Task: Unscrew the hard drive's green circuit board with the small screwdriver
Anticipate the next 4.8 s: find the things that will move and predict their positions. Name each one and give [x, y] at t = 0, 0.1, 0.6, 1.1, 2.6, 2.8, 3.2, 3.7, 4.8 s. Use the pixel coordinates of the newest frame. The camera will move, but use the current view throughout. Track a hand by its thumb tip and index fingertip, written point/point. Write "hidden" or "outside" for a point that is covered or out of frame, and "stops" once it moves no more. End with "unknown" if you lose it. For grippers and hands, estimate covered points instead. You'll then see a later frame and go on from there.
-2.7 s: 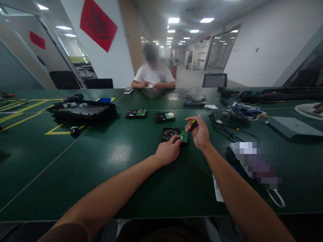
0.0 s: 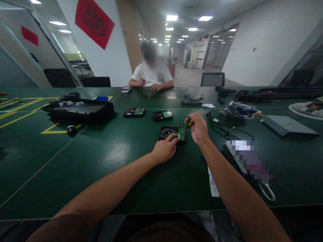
right hand: [192, 113]/[191, 116] [190, 113]/[191, 117] [188, 120]/[191, 114] [187, 123]/[191, 113] stops

